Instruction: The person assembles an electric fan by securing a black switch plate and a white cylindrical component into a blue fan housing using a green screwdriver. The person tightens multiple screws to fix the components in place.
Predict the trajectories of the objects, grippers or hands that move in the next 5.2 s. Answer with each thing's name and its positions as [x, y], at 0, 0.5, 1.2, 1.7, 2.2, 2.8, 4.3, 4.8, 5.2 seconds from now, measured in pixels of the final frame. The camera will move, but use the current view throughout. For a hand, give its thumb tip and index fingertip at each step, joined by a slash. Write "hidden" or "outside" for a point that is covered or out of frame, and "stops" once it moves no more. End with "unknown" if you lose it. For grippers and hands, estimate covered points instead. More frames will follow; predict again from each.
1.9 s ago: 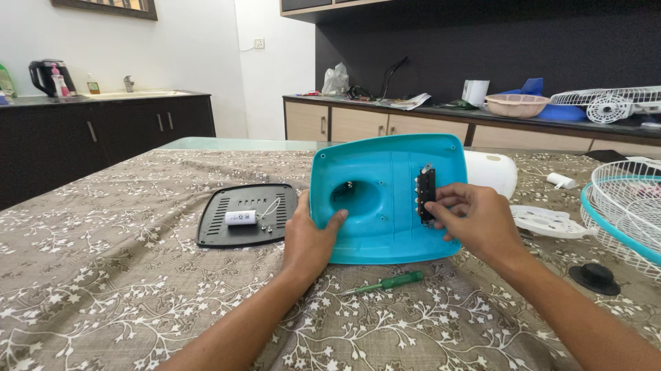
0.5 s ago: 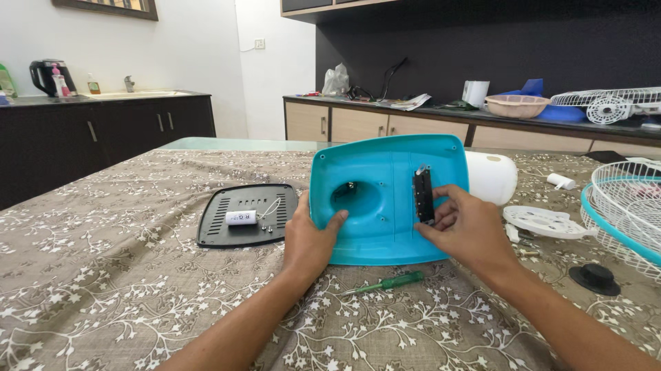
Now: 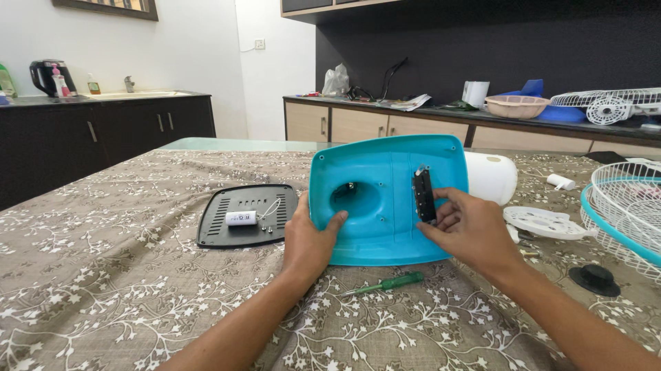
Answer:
left hand: [345, 214]/[326, 194] [345, 215]/[325, 195] [345, 215]/[327, 197] [344, 214]/[327, 195] [347, 203]/[305, 185] [407, 223]/[410, 204] [414, 211]/[413, 197] stops
right hand: [421, 228]/[435, 193] [421, 231]/[434, 197] [419, 227]/[434, 206] [418, 225]/[434, 207] [418, 224]/[437, 209] [422, 230]/[435, 210] [432, 235]/[430, 213] [431, 234]/[429, 209] [425, 232]/[429, 207]

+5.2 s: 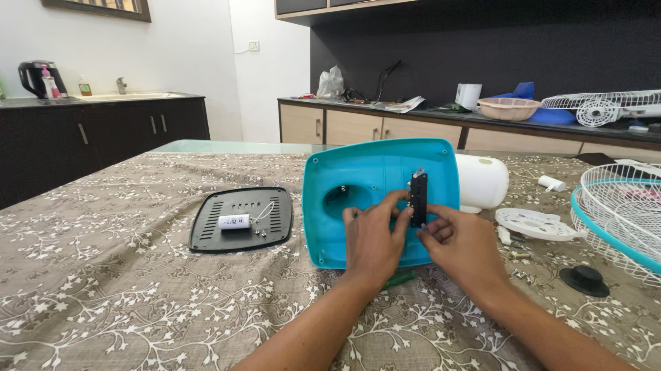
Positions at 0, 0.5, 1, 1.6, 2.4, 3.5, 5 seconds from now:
left hand: [411, 212]/[409, 196] [411, 211]/[411, 197] [410, 210]/[410, 196] [411, 212]/[409, 197] [415, 212]/[410, 198] [415, 213]/[409, 210] [344, 164]/[342, 157]
right hand: [420, 234]/[424, 208] [421, 233]/[424, 209] [424, 237]/[428, 208] [427, 234]/[429, 212] [423, 235]/[429, 216] [521, 238]/[518, 227] [467, 228]/[477, 235]

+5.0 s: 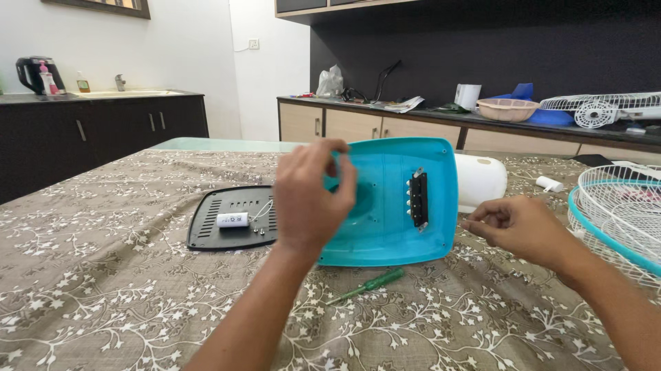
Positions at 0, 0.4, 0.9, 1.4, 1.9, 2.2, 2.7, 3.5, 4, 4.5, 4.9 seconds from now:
small metal screw: hidden hidden hidden hidden hidden hidden hidden [404, 210] [413, 206] [423, 173] [422, 171]
left hand: [343, 162]/[341, 156] [266, 212]/[257, 208] [266, 220]/[258, 216] [330, 157]/[324, 169] [353, 175]/[340, 177] [355, 179]/[342, 182] [354, 177]/[343, 180] [401, 215]/[394, 202] [393, 203]/[384, 187] [331, 171]/[286, 144] [326, 174]/[287, 162]
right hand: [465, 227]/[475, 234] [457, 223]/[462, 227] [461, 203]/[472, 216] [428, 221]/[429, 219] [420, 223]/[425, 219] [425, 226]/[431, 187] [420, 222]/[430, 189] [411, 221]/[408, 205] [421, 216]/[421, 206] [430, 178]/[431, 172] [428, 176]/[430, 172]

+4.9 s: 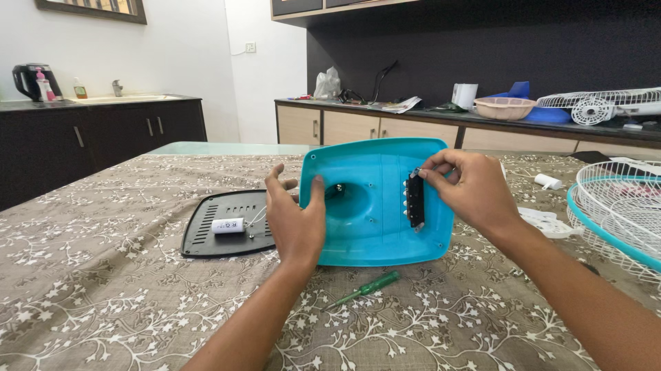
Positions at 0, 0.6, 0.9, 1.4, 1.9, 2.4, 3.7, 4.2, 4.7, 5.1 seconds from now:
left hand: [319, 176]/[280, 164] [313, 178]/[310, 183] [318, 177]/[314, 182] [318, 176]/[315, 182] [316, 176]/[313, 180] [316, 176]/[311, 178] [270, 163]/[289, 189] [274, 163]/[291, 190] [283, 164]/[298, 190] [284, 166]/[297, 192]
right hand: [424, 176]/[425, 171] [420, 170]/[421, 170] [423, 172]/[425, 169] [418, 173]/[424, 171] [456, 192]/[471, 192] [519, 260]/[521, 253] [404, 326]/[390, 293] [367, 291]/[368, 267] [385, 298]/[382, 279] [380, 299]/[372, 280]

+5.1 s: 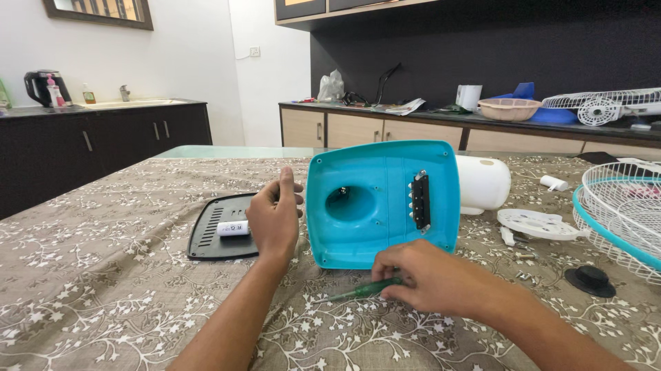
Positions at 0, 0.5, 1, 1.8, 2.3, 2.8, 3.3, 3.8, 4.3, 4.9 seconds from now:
green screwdriver: [365, 291] [377, 234] [458, 181] [582, 162] [419, 245] [405, 255] [425, 224] [455, 164] [452, 163] [445, 162]
left hand: [288, 169]/[301, 195] [284, 166]/[304, 195] [291, 166]/[309, 195] [331, 183]/[315, 181] [329, 183]/[299, 173] [326, 184]/[303, 176] [333, 185]/[312, 178] [328, 187]/[314, 182] stops
right hand: [384, 302]/[376, 283] [394, 236]/[385, 227] [447, 181]/[458, 176] [551, 152]/[553, 179] [403, 258]/[408, 246] [401, 266]/[398, 262] [401, 240]/[396, 227] [430, 175]/[429, 160] [426, 171]/[427, 163] [422, 174]/[423, 166]

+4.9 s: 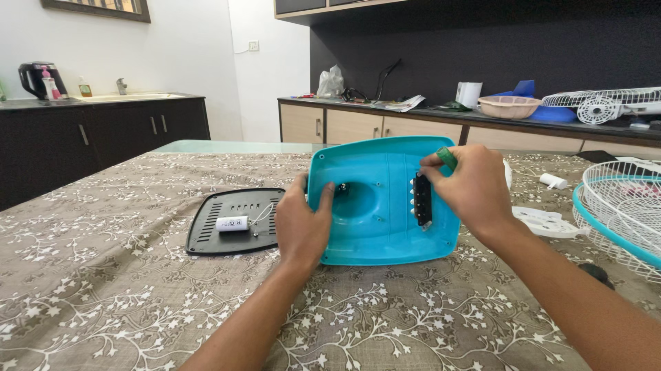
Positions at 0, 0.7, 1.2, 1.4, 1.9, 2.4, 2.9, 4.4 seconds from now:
green screwdriver: [447, 159] [450, 159] [486, 172] [480, 180] [471, 175] stops
right hand: [424, 171]/[425, 163] [425, 171]/[428, 163] [458, 159]/[455, 161] [495, 146]/[475, 160] [456, 177]/[460, 165] stops

